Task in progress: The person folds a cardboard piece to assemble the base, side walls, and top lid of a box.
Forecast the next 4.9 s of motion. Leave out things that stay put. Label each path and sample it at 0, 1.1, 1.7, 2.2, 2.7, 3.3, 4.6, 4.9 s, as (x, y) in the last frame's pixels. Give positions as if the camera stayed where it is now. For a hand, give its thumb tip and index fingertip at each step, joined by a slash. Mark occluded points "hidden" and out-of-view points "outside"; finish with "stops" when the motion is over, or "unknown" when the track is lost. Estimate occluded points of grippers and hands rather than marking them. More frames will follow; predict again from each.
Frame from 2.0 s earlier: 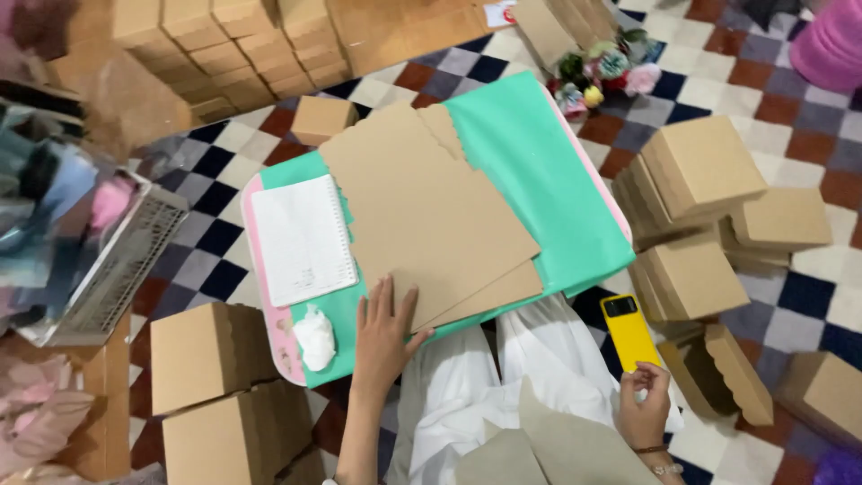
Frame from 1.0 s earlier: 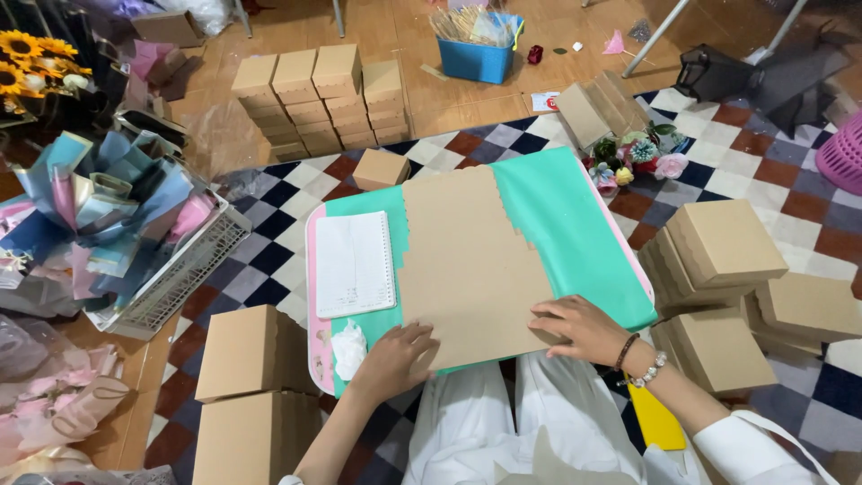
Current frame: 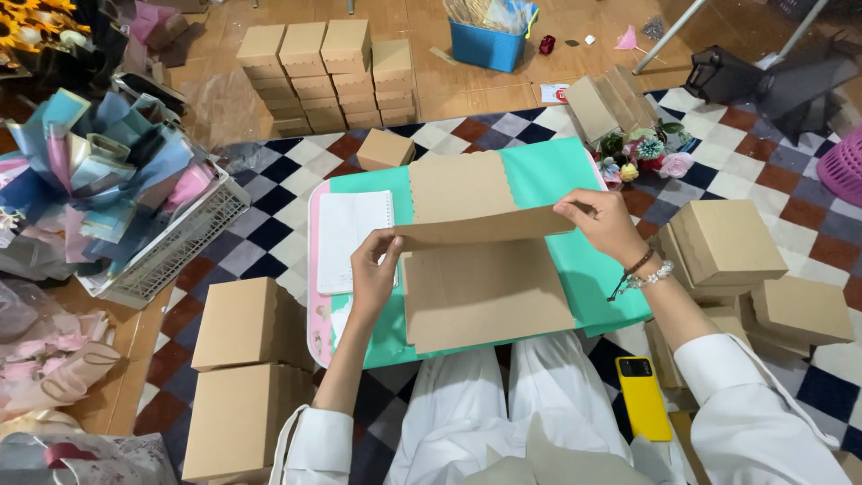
flat brown cardboard box blank with scalloped edge: (474, 224) (502, 3) (490, 247) (486, 248) (489, 250) (469, 261) (465, 251) (466, 238)
left hand: (401, 239)/(404, 233) (494, 320)/(491, 295) (452, 328)/(430, 312) (455, 319)/(425, 299) (448, 324)/(411, 305) (428, 326)/(371, 322) (461, 277)/(461, 278) (451, 285)/(456, 262)
right hand: (556, 205)/(554, 212) (602, 42)/(604, 45) (520, 341)/(518, 320) (560, 317)/(563, 312) (615, 319)/(589, 282) (515, 357)/(550, 296) (483, 313)/(476, 290) (451, 338)/(446, 295)

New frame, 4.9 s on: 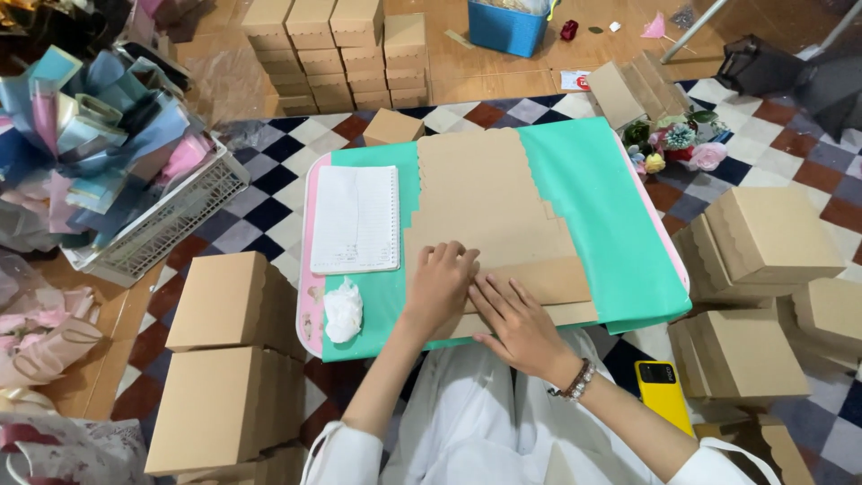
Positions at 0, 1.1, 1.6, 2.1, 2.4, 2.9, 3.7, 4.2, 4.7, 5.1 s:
flat brown cardboard box blank with scalloped edge: (488, 229) (490, 223) (483, 240) (490, 246) (515, 267) (520, 285) (523, 306) (521, 313) stops
left hand: (469, 279)/(475, 256) (517, 334)/(492, 280) (508, 345)/(484, 294) (484, 350)/(487, 309) (462, 333)/(473, 322) (463, 352)/(470, 334) (495, 216)/(499, 185) (483, 227)/(484, 234) (493, 226)/(486, 232) (495, 233)/(493, 224)
right hand: (469, 335)/(465, 289) (510, 341)/(501, 291) (543, 355)/(541, 299) (555, 343)/(536, 320) (531, 372)/(525, 361) (602, 249)/(624, 227) (537, 219)/(542, 207) (535, 229)/(532, 221) (535, 225)/(532, 229) (516, 226)/(515, 225)

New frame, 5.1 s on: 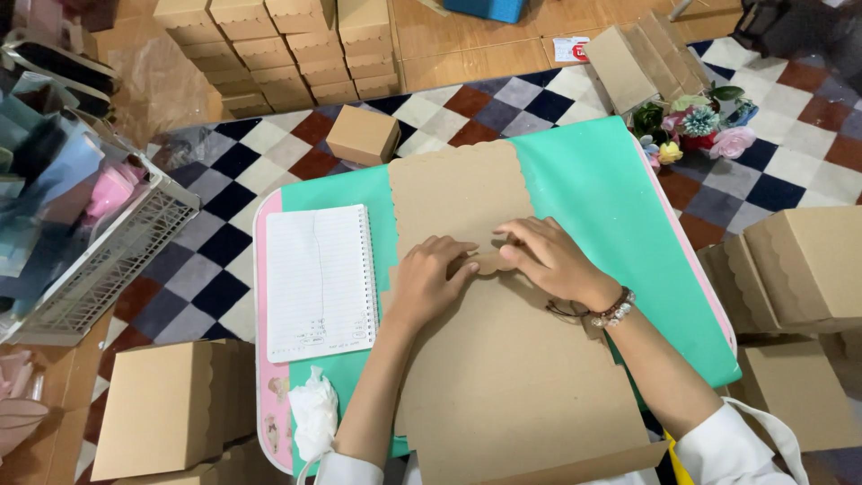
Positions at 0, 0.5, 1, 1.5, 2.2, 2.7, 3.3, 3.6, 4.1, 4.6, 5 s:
flat brown cardboard box blank with scalloped edge: (509, 366) (509, 368) (511, 371) (518, 369) (509, 351) (510, 350) (505, 321) (494, 280) (485, 237) (464, 236) (438, 204)
left hand: (476, 264)/(473, 251) (484, 263)/(478, 261) (480, 262)/(477, 270) (475, 252)/(470, 259) (449, 246)/(448, 247) (444, 242)/(442, 249) (398, 223)/(402, 234) (367, 223)/(377, 241) (355, 245)/(356, 236) (355, 250)/(361, 239) (484, 298)/(487, 258)
right hand: (500, 253)/(500, 248) (494, 262)/(498, 264) (489, 258)/(495, 268) (507, 249)/(524, 257) (530, 225)/(530, 232) (527, 228)/(527, 228) (590, 181)/(568, 181) (724, 159)/(685, 156) (635, 241)/(631, 223) (574, 313)/(563, 297) (566, 235)/(562, 231)

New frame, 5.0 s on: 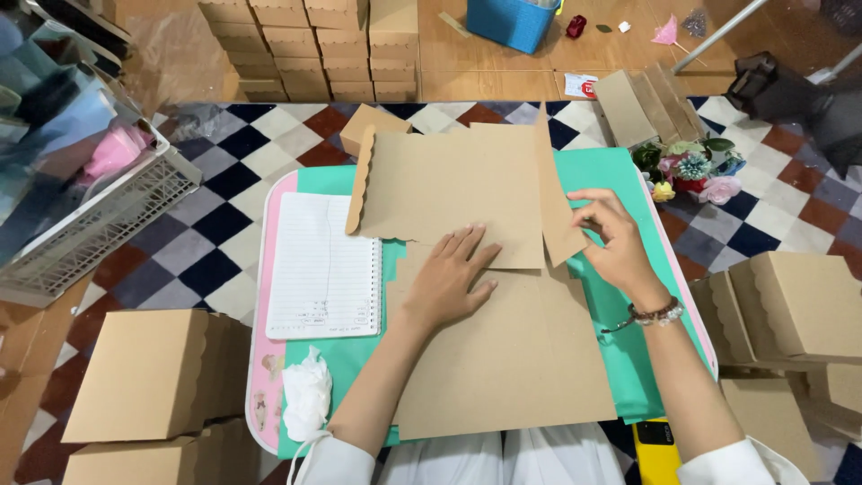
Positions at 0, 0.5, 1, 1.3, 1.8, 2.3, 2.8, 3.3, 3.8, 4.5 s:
flat brown cardboard box blank with scalloped edge: (461, 191) (459, 200) (470, 203) (470, 206) (475, 209) (472, 207) (466, 210) (467, 221) (474, 224) (481, 228)
left hand: (494, 282)/(500, 246) (495, 278)/(490, 251) (497, 280)/(487, 249) (507, 290)/(490, 251) (486, 280)/(485, 266) (496, 287)/(490, 265) (495, 288)/(487, 266) (498, 274)/(481, 257) (488, 258)/(489, 244) (493, 264)/(493, 256)
right hand: (575, 232)/(572, 228) (567, 249)/(553, 229) (599, 262)/(566, 241) (565, 240)/(584, 250) (553, 264)/(561, 243) (582, 226)/(592, 196) (545, 290)/(557, 283) (526, 276)/(531, 275) (523, 260)/(523, 260) (505, 302)/(509, 264)

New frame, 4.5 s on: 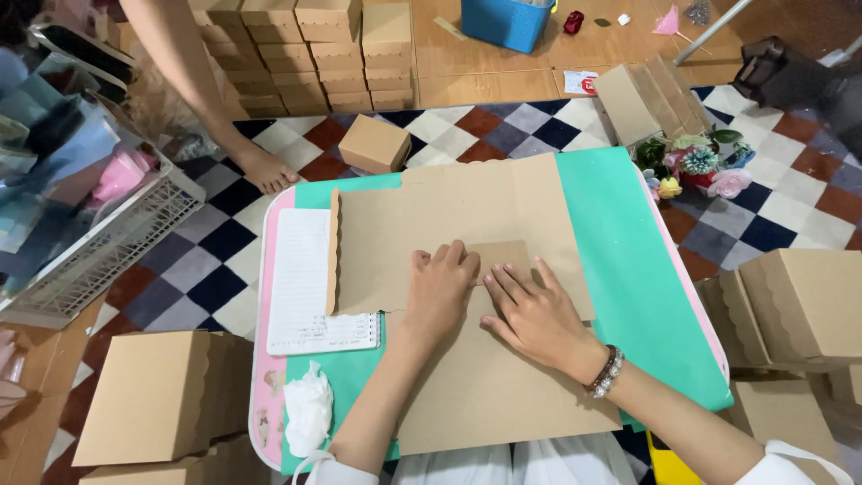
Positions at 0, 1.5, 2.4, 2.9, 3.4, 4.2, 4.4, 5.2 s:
flat brown cardboard box blank with scalloped edge: (455, 245) (486, 238) (490, 228) (491, 230) (488, 235) (490, 243) (490, 252) (463, 346)
left hand: (468, 281)/(469, 273) (493, 278)/(483, 228) (496, 269)/(453, 228) (491, 271)/(462, 245) (493, 275)/(497, 268) (496, 273)/(499, 275) (500, 284)/(504, 284) (461, 415)/(480, 409)
right hand: (481, 320)/(486, 280) (508, 298)/(508, 291) (517, 293)/(527, 275) (522, 297)/(522, 278) (528, 271)/(523, 268) (529, 284)/(527, 277) (536, 297)/(536, 291) (509, 321)/(517, 276)

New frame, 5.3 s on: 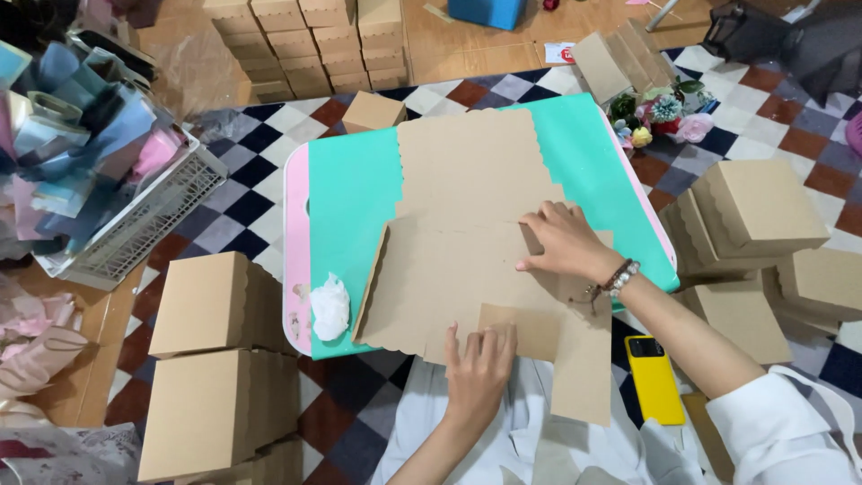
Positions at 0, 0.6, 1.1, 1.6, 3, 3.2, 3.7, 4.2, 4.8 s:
flat brown cardboard box blank with scalloped edge: (478, 290) (483, 299) (490, 298) (493, 296) (478, 306) (475, 307) (461, 308) (470, 310) (463, 306)
left hand: (479, 348)/(505, 329) (501, 340)/(514, 328) (530, 364)/(523, 332) (521, 303)/(526, 267) (514, 288)/(514, 255) (521, 291)/(523, 266) (522, 291)/(520, 274) (542, 307)/(525, 267) (528, 301)/(522, 268)
right hand: (518, 268)/(523, 225) (545, 288)/(521, 277) (531, 310)/(520, 292) (529, 313)/(524, 284) (622, 379)/(600, 355) (646, 344)/(605, 322) (534, 290)/(527, 272) (574, 278)/(570, 243) (522, 294)/(526, 254)

